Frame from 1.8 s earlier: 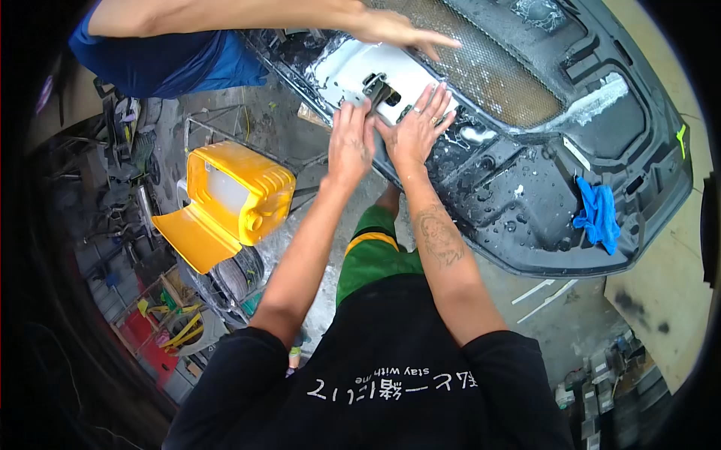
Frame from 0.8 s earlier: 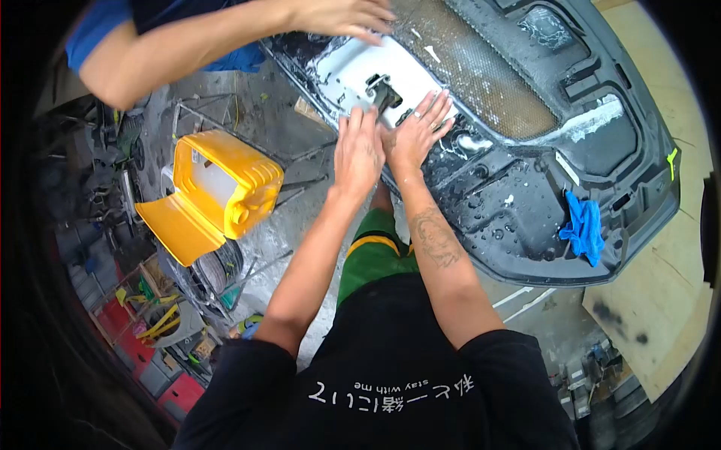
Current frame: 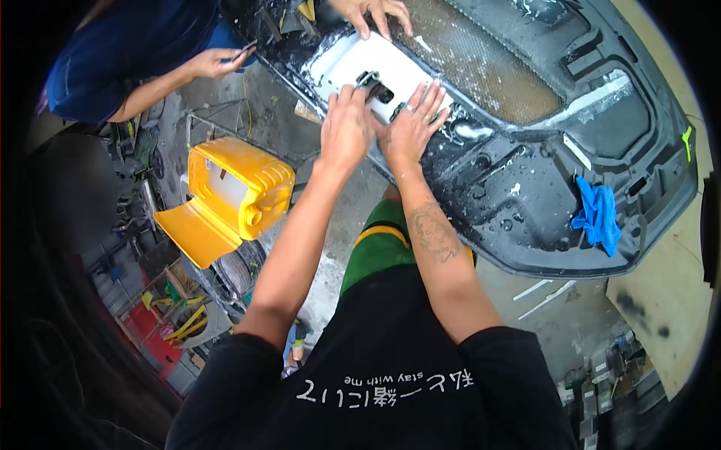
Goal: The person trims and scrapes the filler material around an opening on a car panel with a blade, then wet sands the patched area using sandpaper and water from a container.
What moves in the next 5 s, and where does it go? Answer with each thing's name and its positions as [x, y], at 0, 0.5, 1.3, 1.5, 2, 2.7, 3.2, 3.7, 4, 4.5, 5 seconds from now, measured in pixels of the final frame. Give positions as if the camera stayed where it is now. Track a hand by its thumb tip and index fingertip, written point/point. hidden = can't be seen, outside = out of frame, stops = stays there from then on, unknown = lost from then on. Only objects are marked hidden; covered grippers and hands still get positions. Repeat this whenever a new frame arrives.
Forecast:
folded dark gray sandpaper: [366, 88] [369, 95] [376, 106] [372, 100] [368, 104] [369, 104] [242, 186] [234, 182] [231, 180] [331, 118] [332, 128]
left hand: [363, 105]/[366, 92] [359, 115]/[358, 96] [368, 125]/[369, 109] [365, 124]/[365, 106] [362, 125]/[362, 107] [362, 124]/[361, 105] [245, 199]/[238, 188] [256, 161]/[255, 155] [231, 182]/[230, 180] [332, 127]/[325, 112] [334, 135]/[329, 124]
right hand: [367, 110]/[427, 79] [363, 113]/[425, 81] [371, 113]/[429, 79] [367, 113]/[427, 80] [367, 110]/[426, 80] [367, 112]/[424, 78] [362, 111]/[427, 81] [365, 110]/[425, 81] [364, 110]/[415, 78] [360, 132]/[364, 114] [363, 121]/[378, 84]

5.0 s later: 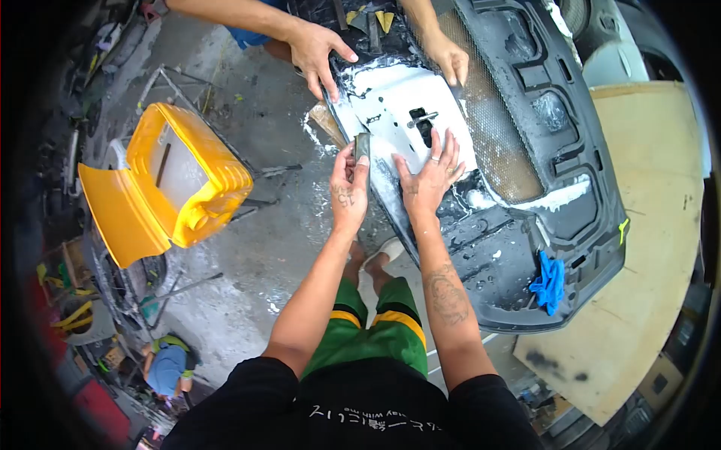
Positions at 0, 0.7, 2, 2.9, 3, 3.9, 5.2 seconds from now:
folded dark gray sandpaper: [362, 148] [325, 179] [386, 190] [401, 174] [409, 177] [400, 182] [399, 170]
left hand: [365, 156]/[358, 142] [324, 184]/[315, 171] [392, 195]/[376, 180] [414, 173]/[408, 178] [421, 173]/[413, 181] [400, 187]/[388, 181] [413, 177]/[409, 180]
right hand: [395, 154]/[432, 127] [410, 162]/[425, 135] [424, 159]/[425, 139] [418, 162]/[421, 141] [419, 161]/[422, 140] [428, 172]/[427, 144] [426, 176]/[425, 146]

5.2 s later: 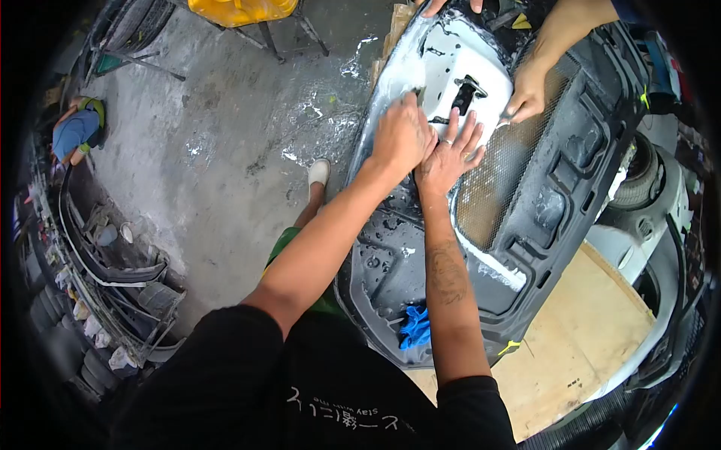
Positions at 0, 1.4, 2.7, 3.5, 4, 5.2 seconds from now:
folded dark gray sandpaper: [416, 97] [358, 117] [375, 138] [419, 102] [425, 107] [421, 101]
left hand: [421, 112]/[413, 113] [339, 107]/[354, 100] [381, 145]/[384, 125] [422, 107]/[411, 103] [431, 110]/[417, 106] [422, 109]/[416, 105]
right hand: [426, 129]/[450, 109] [357, 136]/[379, 136] [395, 142]/[399, 136] [431, 141]/[473, 128] stops

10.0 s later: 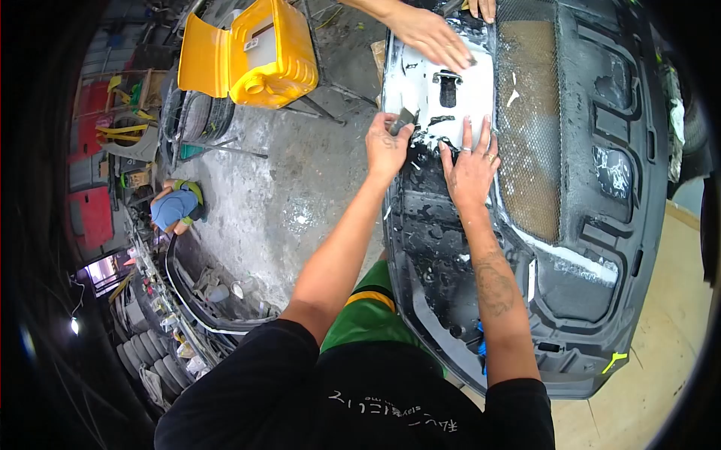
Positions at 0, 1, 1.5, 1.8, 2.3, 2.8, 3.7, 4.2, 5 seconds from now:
folded dark gray sandpaper: [403, 120] [410, 112] [413, 115] [412, 107] [411, 111] [414, 118] [411, 117] [411, 120] [265, 49]
left hand: [409, 119]/[397, 119] [413, 105]/[405, 111] [417, 116]/[411, 120] [416, 111]/[411, 115] [413, 111]/[408, 114] [414, 115]/[410, 116] [414, 115]/[407, 118] [412, 119]/[408, 120] [268, 49]/[261, 44]

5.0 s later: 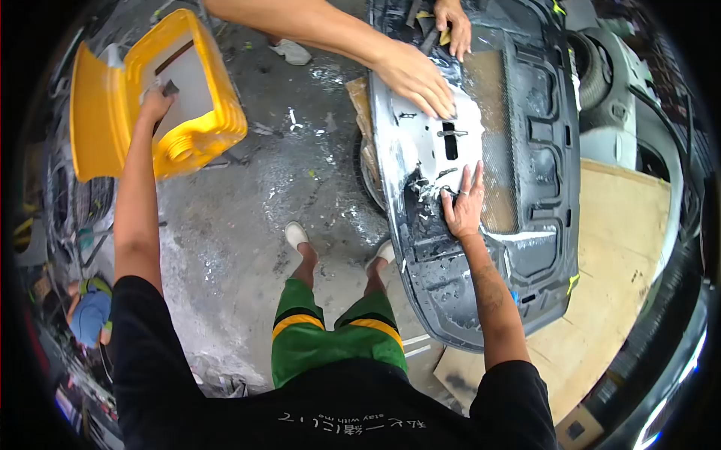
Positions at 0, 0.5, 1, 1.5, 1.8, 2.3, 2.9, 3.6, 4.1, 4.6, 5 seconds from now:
folded dark gray sandpaper: [169, 90] [187, 136] [420, 192] [419, 173] [418, 171] [422, 175] [422, 177] [403, 175] [494, 250] [493, 254] [465, 255]
left hand: [175, 89]/[162, 82] [201, 132]/[190, 130] [425, 193]/[418, 183] [424, 173]/[414, 168] [420, 173]/[413, 169] [423, 181]/[418, 177] [425, 177]/[418, 174] [413, 179]/[398, 169] [495, 243]/[491, 238] [496, 254]/[495, 248] [467, 252]/[464, 238]
right hand: [443, 188]/[469, 162] [443, 189]/[468, 161] [441, 190]/[466, 163] [439, 191]/[464, 164] [440, 191]/[464, 163] [438, 190]/[462, 162] [438, 190]/[463, 163] [440, 191]/[467, 164] [499, 244]/[500, 234] [499, 256]/[497, 242] [469, 253]/[469, 241]

